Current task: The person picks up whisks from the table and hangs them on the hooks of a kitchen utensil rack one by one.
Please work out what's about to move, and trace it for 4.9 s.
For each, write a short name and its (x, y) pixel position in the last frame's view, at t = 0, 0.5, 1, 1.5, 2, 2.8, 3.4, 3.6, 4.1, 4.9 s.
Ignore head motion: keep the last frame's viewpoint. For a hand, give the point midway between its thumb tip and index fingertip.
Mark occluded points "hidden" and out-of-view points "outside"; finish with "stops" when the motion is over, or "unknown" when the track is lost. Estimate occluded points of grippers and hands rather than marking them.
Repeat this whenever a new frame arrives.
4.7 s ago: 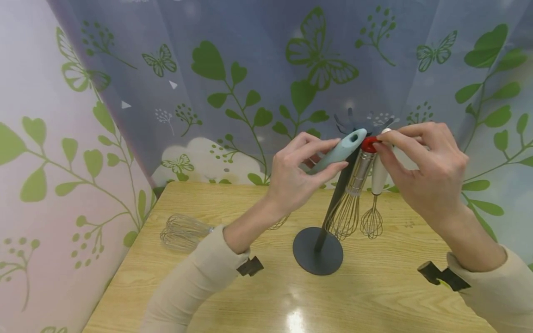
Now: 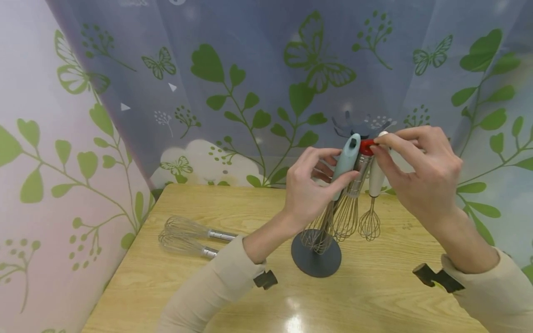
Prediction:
left hand: (344, 164) (345, 164) (342, 164) (330, 166) (315, 177) (286, 204) (263, 218) (255, 225) (243, 232) (235, 247)

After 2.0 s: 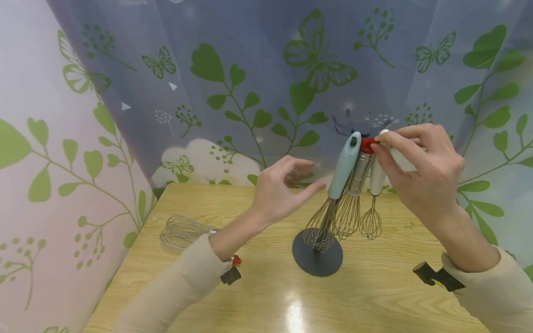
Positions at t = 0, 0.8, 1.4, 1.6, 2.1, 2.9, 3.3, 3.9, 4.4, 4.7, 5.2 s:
steel whisk with red cap: (185, 244) (185, 244) (185, 244) (185, 244) (185, 244) (185, 244) (185, 244) (202, 246) (199, 248) (200, 250) (198, 256)
left hand: (316, 177) (287, 204) (264, 217) (256, 224) (244, 232) (236, 246) (235, 249) (228, 253) (227, 255) (229, 254) (235, 255)

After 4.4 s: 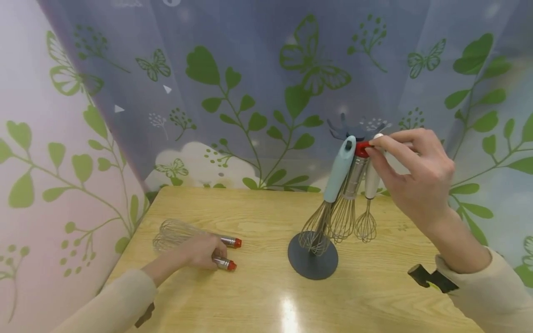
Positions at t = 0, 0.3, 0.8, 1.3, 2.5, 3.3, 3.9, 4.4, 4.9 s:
steel whisk with red cap: (196, 253) (197, 254) (197, 258) (205, 257) (227, 249) (249, 238) (262, 231) (271, 223) (282, 217)
left hand: (222, 259) (224, 258) (230, 258) (238, 256) (256, 238) (271, 221) (280, 211) (286, 202) (293, 194)

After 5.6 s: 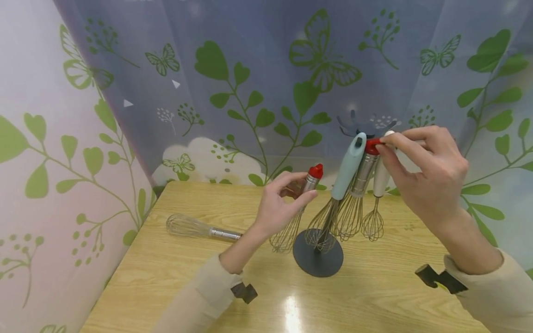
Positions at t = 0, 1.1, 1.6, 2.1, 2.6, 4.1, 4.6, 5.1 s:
steel whisk with red cap: (298, 205) (305, 179) (306, 170) (309, 164) (307, 159) (300, 155) stops
left hand: (310, 185) (316, 161) (319, 153) (323, 149) stops

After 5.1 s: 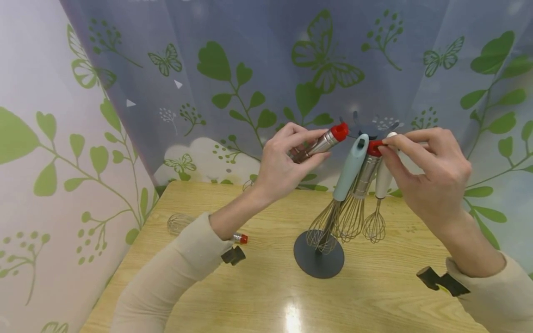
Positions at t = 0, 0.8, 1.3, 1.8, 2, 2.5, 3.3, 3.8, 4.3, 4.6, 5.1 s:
steel whisk with red cap: (302, 156) (310, 163) (316, 168) (321, 175) (322, 175) (324, 175) (326, 176) stops
left hand: (324, 147) (328, 152) (332, 154) (335, 156) stops

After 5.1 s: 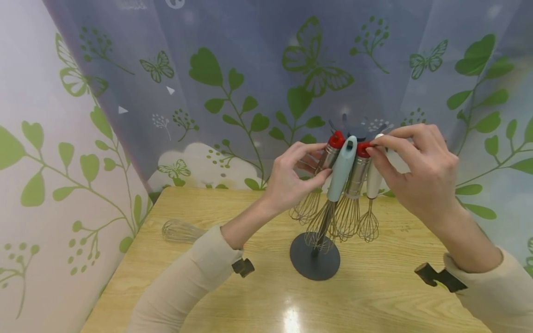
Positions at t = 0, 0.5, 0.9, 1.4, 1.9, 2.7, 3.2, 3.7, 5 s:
left hand: (325, 160) (326, 160) (324, 162) (309, 168) (296, 178) (276, 200) (268, 210) (256, 214) (236, 228)

